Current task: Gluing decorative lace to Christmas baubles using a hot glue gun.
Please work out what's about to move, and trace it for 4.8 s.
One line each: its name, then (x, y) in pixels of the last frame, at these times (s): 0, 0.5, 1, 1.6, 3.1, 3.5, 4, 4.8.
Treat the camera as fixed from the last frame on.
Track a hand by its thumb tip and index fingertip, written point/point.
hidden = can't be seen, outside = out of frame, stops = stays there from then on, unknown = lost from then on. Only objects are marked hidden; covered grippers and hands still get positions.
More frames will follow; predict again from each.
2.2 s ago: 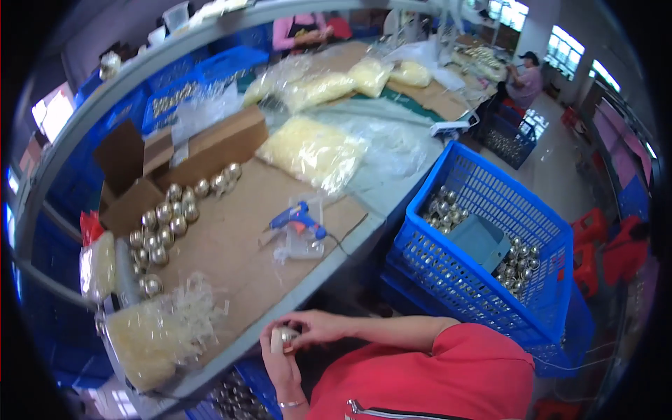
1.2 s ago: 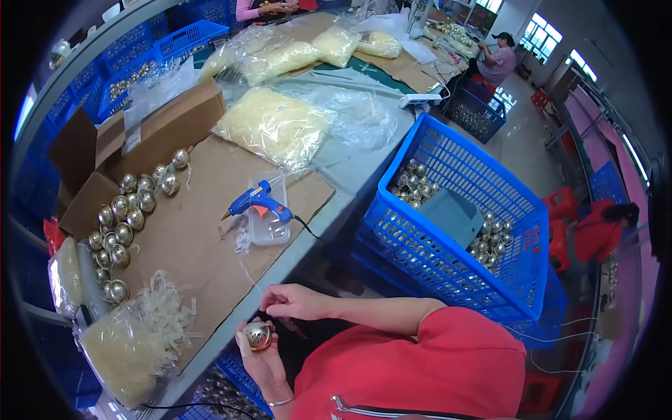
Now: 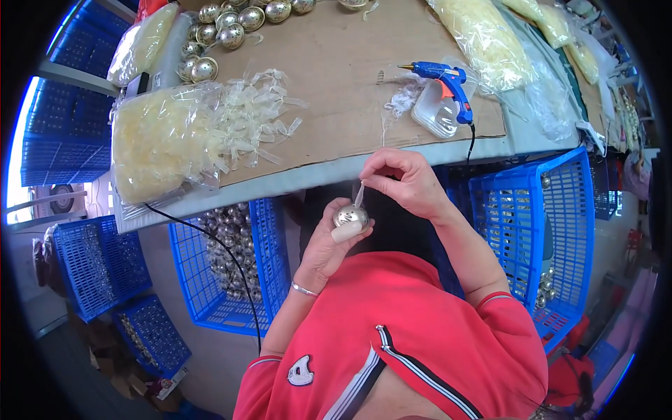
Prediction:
blue hot glue gun: (446, 79) (446, 79) (446, 79) (446, 79) (412, 177) (388, 193) (381, 197) (448, 95)
gold bauble: (350, 219) (353, 219) (350, 215) (348, 211) (319, 194) (314, 198) (318, 198) (298, 205)
left hand: (355, 221)/(348, 201) (347, 214)/(346, 201) (347, 213)/(351, 198) (349, 206)/(319, 172) (261, 189)/(278, 151) (266, 195)/(274, 156) (271, 193)/(280, 154) (247, 206)/(258, 170)
right hand: (368, 181)/(365, 179) (369, 180)/(366, 174) (369, 189)/(366, 184) (367, 204)/(368, 195) (404, 208)/(394, 192) (379, 217)/(378, 202) (373, 218)/(373, 201) (450, 120)/(451, 112)

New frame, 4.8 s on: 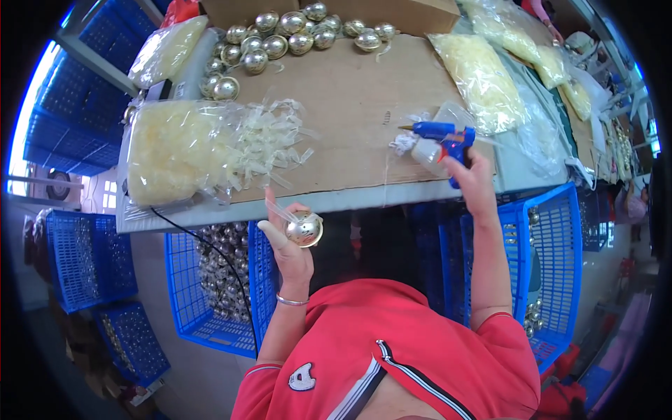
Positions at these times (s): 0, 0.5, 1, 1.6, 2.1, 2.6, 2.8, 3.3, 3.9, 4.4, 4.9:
blue hot glue gun: (446, 136) (445, 120) stops
gold bauble: (303, 228) (298, 242) (299, 242) (295, 243) (313, 226) (327, 236) (329, 235) (330, 236) (316, 245) hidden hidden
gold bauble: (368, 41) (368, 41) (368, 41) (368, 41) (368, 41) (368, 41) (368, 41) (368, 41) (368, 41) (355, 49) (341, 59)
sheer cream ribbon bow: hidden (304, 156) (304, 156) (309, 166) (305, 258) (329, 238) (330, 240) (325, 239) (313, 246) hidden hidden
left hand: (257, 223)/(268, 192) (254, 239)/(266, 208) (257, 236)/(271, 207) (253, 238)/(264, 209) (270, 216)/(287, 191) (296, 223)/(306, 192) (322, 220)/(308, 193) (321, 222)/(309, 193) (300, 234)/(297, 212) (229, 267)/(241, 256) (278, 230)/(293, 214)
right hand: (446, 159)/(447, 152) (349, 153)/(349, 147) (326, 161)/(326, 154) (326, 166)/(324, 162) (335, 259)/(326, 256) (343, 240)/(339, 221) (344, 235)/(341, 214) (340, 231)/(341, 206) (338, 214)/(337, 199) (344, 37)/(350, 43) (338, 73)/(344, 52)

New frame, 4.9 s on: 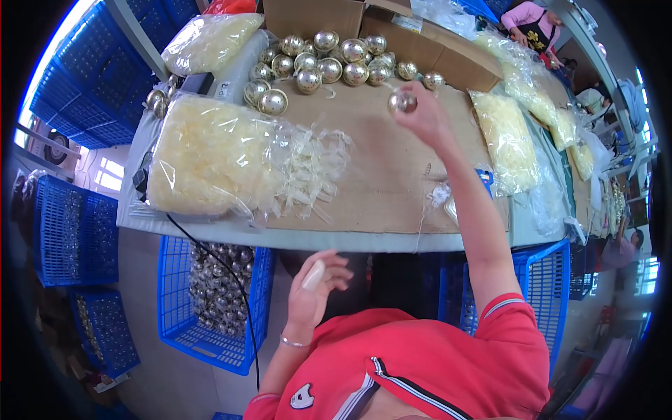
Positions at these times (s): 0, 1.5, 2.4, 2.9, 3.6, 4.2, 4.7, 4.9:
blue hot glue gun: (485, 178) (485, 178) (485, 178) (485, 178) (483, 182) (444, 264) (419, 273) (419, 274)
gold bauble: (402, 102) (394, 279) (394, 275) (396, 274) (375, 276) (364, 266) stops
left hand: (314, 261)/(329, 247) (376, 272)/(377, 261) (379, 275)/(388, 254) (387, 265)/(362, 230) (367, 264)/(330, 224) (322, 252)/(319, 215) stops
right hand: (397, 115)/(404, 95) (416, 260)/(415, 256) (412, 264)/(421, 247) (402, 272)/(412, 264) (485, 203)/(490, 204) (431, 288)/(425, 277) (403, 293)/(402, 282) (404, 293)/(403, 282)

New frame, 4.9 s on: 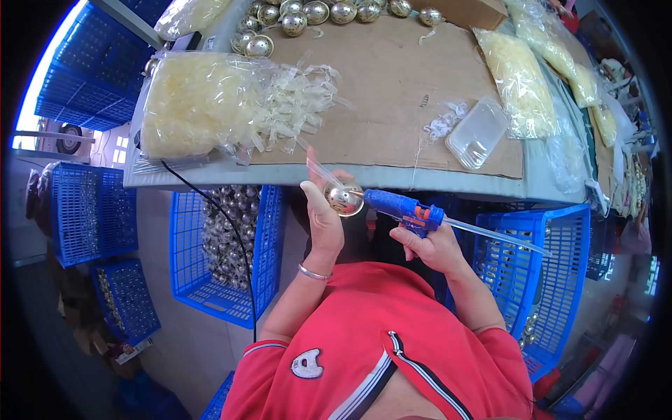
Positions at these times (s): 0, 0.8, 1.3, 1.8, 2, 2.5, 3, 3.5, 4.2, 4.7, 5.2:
blue hot glue gun: (410, 211) (487, 112) stops
gold bauble: (344, 196) (321, 201) (314, 211) (311, 209) (310, 212) (322, 204) (355, 187) (374, 195) (376, 197) (377, 199) (354, 214)
sheer cream ribbon bow: hidden hidden (347, 99) (361, 109) (362, 108) (377, 141) (379, 219) (384, 204) (385, 199) (384, 197) (358, 208)
left hand: (299, 182)/(305, 150) (272, 191)/(281, 160) (268, 202)/(277, 172) (268, 198)/(277, 171) (267, 203)/(275, 175) (281, 191)/(285, 163) (320, 176)/(322, 139) (379, 186)/(347, 146) (378, 184)/(350, 147) (377, 182)/(354, 149) (342, 193)/(336, 171)
right hand: (391, 233)/(394, 222) (486, 138)/(486, 129) (354, 100)/(358, 96) (379, 100)/(381, 94) (364, 98)/(361, 90) (388, 141)/(394, 140) (390, 212)/(390, 210) (396, 200)/(399, 199) (392, 204)/(397, 203) (392, 197)/(396, 199) (380, 200)/(379, 204)

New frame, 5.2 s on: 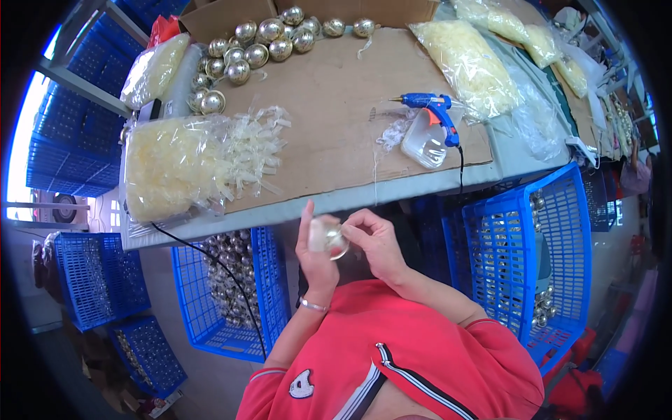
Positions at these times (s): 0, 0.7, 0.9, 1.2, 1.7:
gold bauble: (303, 41) (303, 41) (308, 37) (309, 53) (309, 118)
gold bauble: (334, 27) (334, 27) (334, 27) (312, 37) (295, 84)
left hand: (314, 223)/(305, 203) (270, 249)/(277, 242) (289, 247)/(295, 239) (298, 231)/(308, 215) (291, 120)/(297, 110)
right hand: (349, 223)/(349, 226) (312, 59)/(322, 36) (308, 55)/(321, 26) (309, 67)/(322, 42) (312, 135)/(311, 97)

